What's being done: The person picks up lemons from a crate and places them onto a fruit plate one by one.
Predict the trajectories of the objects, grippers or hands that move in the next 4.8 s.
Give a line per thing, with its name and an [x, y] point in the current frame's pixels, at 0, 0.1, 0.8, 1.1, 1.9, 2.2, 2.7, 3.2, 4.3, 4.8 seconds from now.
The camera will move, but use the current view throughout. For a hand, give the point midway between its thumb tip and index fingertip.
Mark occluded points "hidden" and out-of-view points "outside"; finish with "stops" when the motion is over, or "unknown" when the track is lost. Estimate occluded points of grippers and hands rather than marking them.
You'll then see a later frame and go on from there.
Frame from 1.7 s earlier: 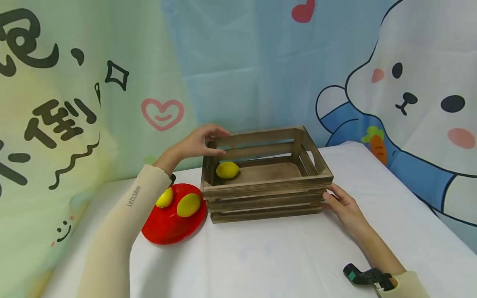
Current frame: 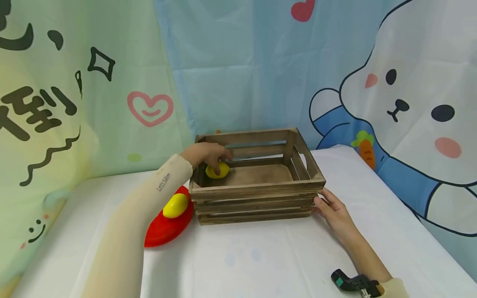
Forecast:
yellow lemon: [218, 171] [217, 171] [215, 177] [215, 177] [232, 169] [237, 161] [235, 147] [225, 143] [180, 155] [158, 172]
left hand: [238, 166] [234, 168] [227, 177] [229, 177] [244, 169] [248, 162] [248, 149] [239, 144] [199, 152] [179, 168]

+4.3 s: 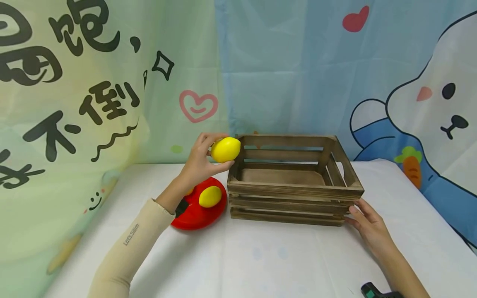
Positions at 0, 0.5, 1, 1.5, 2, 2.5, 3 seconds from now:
yellow lemon: [226, 150] [205, 164] [184, 185] [184, 206] [187, 211] [187, 210] [183, 206]
left hand: [241, 150] [221, 163] [200, 183] [200, 202] [201, 208] [202, 206] [196, 203]

